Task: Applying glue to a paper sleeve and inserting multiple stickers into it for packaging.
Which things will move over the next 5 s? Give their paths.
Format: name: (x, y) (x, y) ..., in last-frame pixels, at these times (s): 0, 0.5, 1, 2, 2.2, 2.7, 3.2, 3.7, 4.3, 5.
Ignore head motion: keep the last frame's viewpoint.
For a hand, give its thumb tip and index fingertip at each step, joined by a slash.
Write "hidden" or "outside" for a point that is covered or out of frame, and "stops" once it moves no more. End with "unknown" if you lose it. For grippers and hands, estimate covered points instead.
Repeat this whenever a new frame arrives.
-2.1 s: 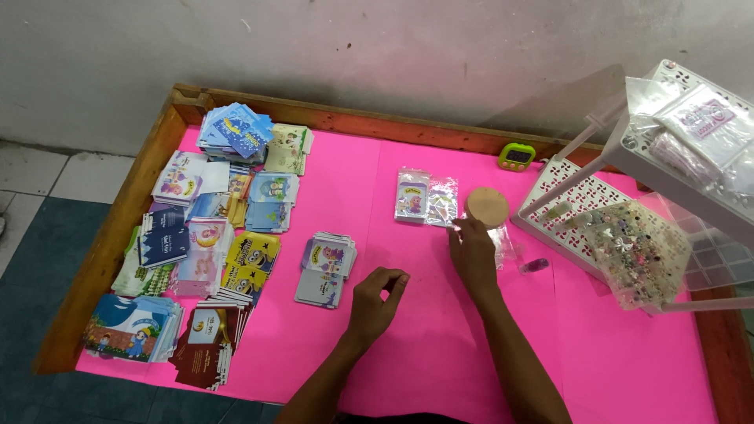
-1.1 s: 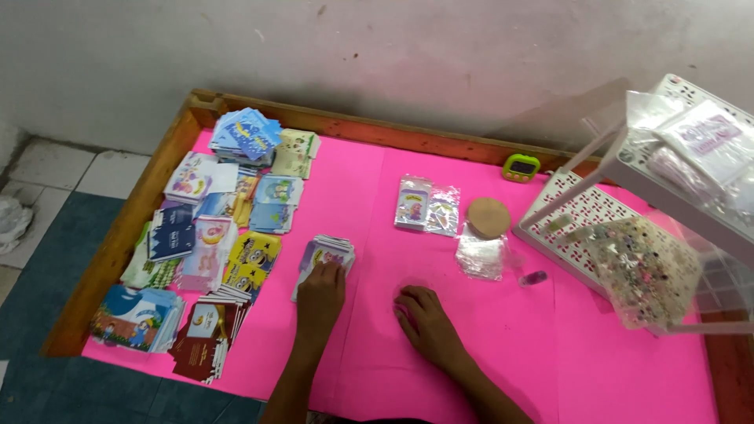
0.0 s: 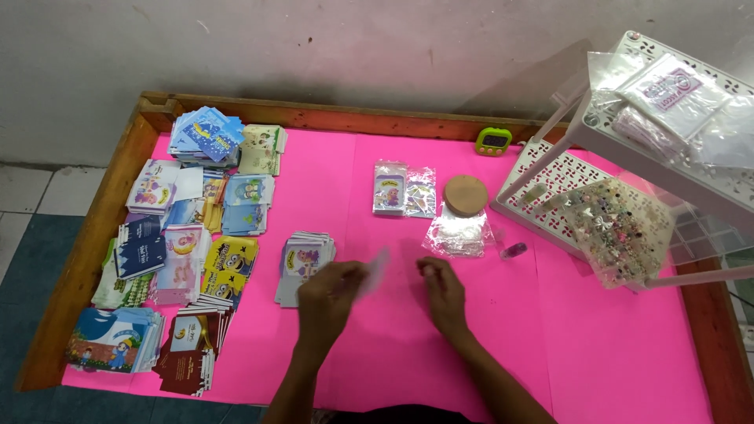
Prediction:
printed paper sleeve with white back: (372, 273) (400, 299) (401, 259) (386, 259) (385, 258) (385, 255) (398, 266) (398, 265) (390, 257) (386, 254)
purple and white glue stick: (514, 251) (514, 251) (514, 251) (430, 276) (422, 282) (415, 287) (431, 274) (436, 273) (425, 281) (429, 275)
left hand: (363, 275)/(363, 268) (399, 281)/(395, 272) (387, 266)/(365, 238) (382, 270)/(389, 259) (380, 269)/(392, 261) (383, 270)/(395, 260) (395, 280)/(407, 271) (396, 282)/(408, 271) (390, 274)/(402, 263) (385, 270)/(397, 260)
right hand: (429, 269)/(420, 263) (413, 283)/(412, 276) (441, 263)/(448, 262) (424, 279)/(429, 265) (412, 284)/(416, 274) (404, 289)/(409, 279) (423, 275)/(430, 266) (427, 274)/(434, 266) (416, 282)/(421, 273) (421, 277)/(426, 267)

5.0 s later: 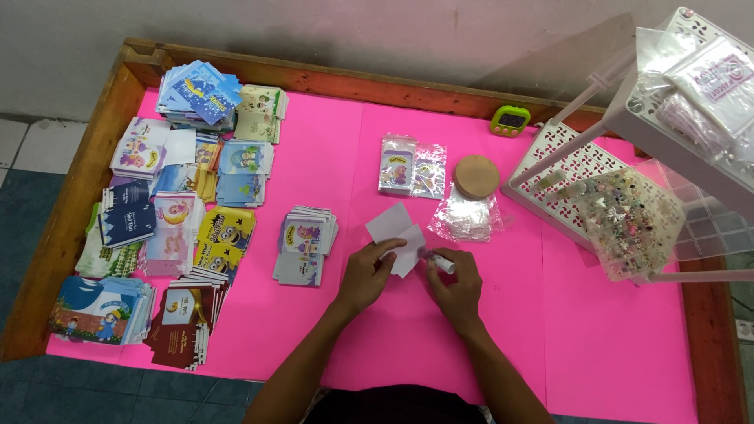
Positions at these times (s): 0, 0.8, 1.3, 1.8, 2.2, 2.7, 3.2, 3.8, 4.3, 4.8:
printed paper sleeve with white back: (396, 237) (404, 246) (408, 251) (395, 234) (391, 231) (394, 233) (398, 236) (409, 250) (399, 239) (397, 234)
purple and white glue stick: (437, 260) (444, 260) (445, 257) (422, 275) (422, 277) (437, 262) (443, 259) (448, 259) (442, 264) (426, 276)
left hand: (392, 253)/(405, 242) (397, 263)/(412, 252) (400, 269)/(416, 259) (392, 255)/(405, 240) (392, 252)/(402, 236) (397, 259)/(406, 238) (398, 265)/(410, 242) (402, 280)/(418, 256) (397, 269)/(409, 245) (396, 265)/(405, 242)
right hand: (429, 261)/(435, 252) (436, 260)/(443, 252) (437, 258)/(444, 252) (410, 277)/(414, 265) (412, 279)/(416, 268) (429, 262)/(435, 253) (435, 259)/(442, 250) (440, 259)/(446, 251) (432, 263)/(441, 256) (414, 277)/(417, 266)

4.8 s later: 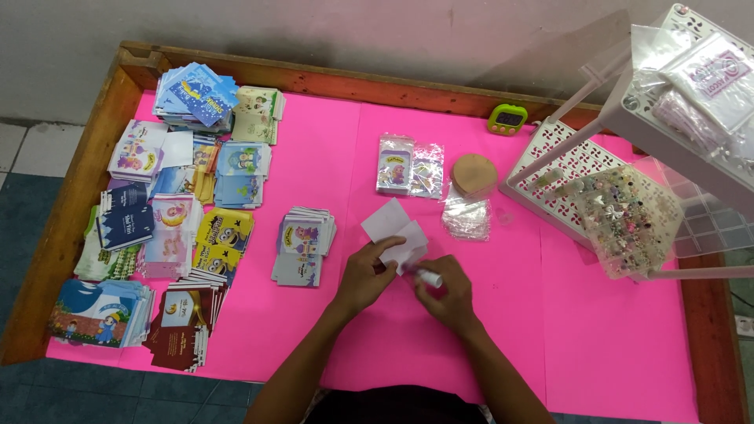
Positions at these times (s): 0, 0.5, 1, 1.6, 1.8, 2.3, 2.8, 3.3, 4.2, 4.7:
printed paper sleeve with white back: (395, 233) (405, 246) (404, 245) (396, 235) (396, 236) (404, 245) (409, 256) (404, 249) (399, 246) (408, 254)
purple and white glue stick: (424, 276) (445, 258) (444, 260) (423, 277) (439, 262) (447, 258) (444, 255) (515, 230) (526, 230) (526, 230)
left hand: (394, 265)/(403, 241) (400, 274)/(414, 251) (398, 275)/(413, 252) (394, 266)/(405, 241) (395, 266)/(406, 242) (399, 273)/(414, 249) (400, 283)/(418, 263) (392, 270)/(406, 253) (409, 293)/(406, 254) (398, 284)/(399, 279)
right hand: (412, 277)/(415, 266) (436, 256)/(443, 250) (436, 259)/(444, 252) (407, 278)/(413, 269) (430, 262)/(435, 255) (440, 258)/(446, 251) (437, 255)/(445, 247) (506, 239)/(524, 231) (518, 257)/(557, 245) (418, 291)/(424, 270)

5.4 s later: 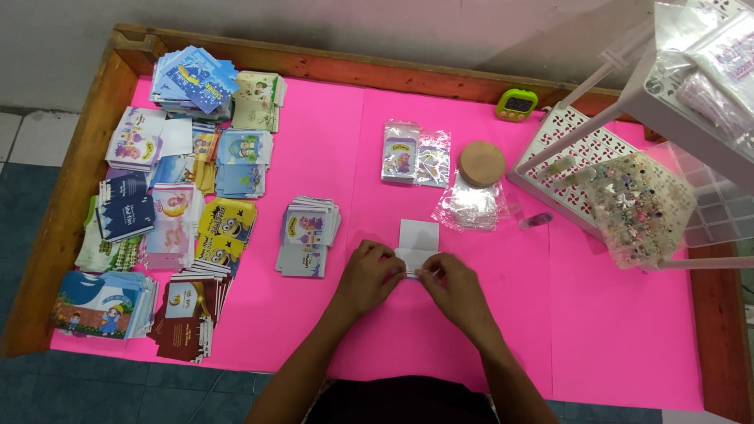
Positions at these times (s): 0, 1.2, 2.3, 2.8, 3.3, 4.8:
right hand: (418, 276)/(423, 269) (419, 280)/(430, 288) (413, 279)/(426, 285) (409, 276)/(418, 285) (418, 281)/(429, 288) (412, 278)/(422, 286)

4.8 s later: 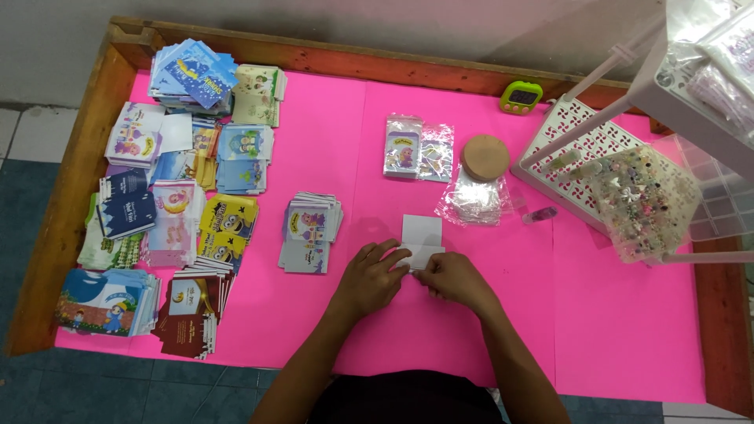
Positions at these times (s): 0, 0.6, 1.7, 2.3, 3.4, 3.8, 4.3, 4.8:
left hand: (399, 271)/(405, 270) (396, 283)/(401, 278) (398, 284)/(402, 278) (398, 283)/(401, 280) (398, 284)/(401, 279) (397, 285)/(402, 279) (402, 286)/(404, 281) (416, 289)/(415, 281)
right hand: (416, 275)/(426, 284) (409, 275)/(420, 284) (427, 280)/(438, 288) (414, 276)/(424, 283) (433, 282)/(448, 290) (409, 275)/(420, 284) (450, 265)/(459, 275) (431, 264)/(440, 251)

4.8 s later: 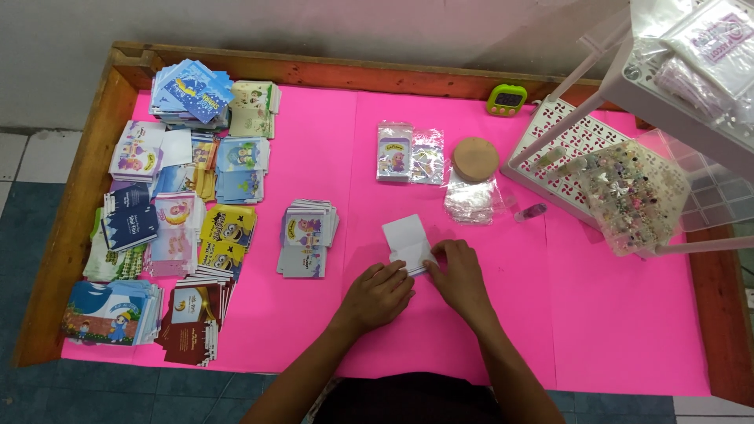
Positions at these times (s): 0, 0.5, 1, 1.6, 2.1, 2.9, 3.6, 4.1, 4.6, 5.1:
printed paper sleeve with white back: (409, 245) (398, 258) stops
left hand: (412, 289)/(410, 281) (415, 281)/(414, 258) (420, 279)/(413, 250) stops
right hand: (426, 264)/(435, 252) (428, 256)/(421, 240) (437, 247)/(427, 229) (405, 242)/(418, 257) (420, 247)/(428, 258) (408, 244)/(418, 255) (423, 247)/(431, 258) (425, 252)/(432, 263) (407, 244)/(417, 256) (432, 256)/(440, 267)

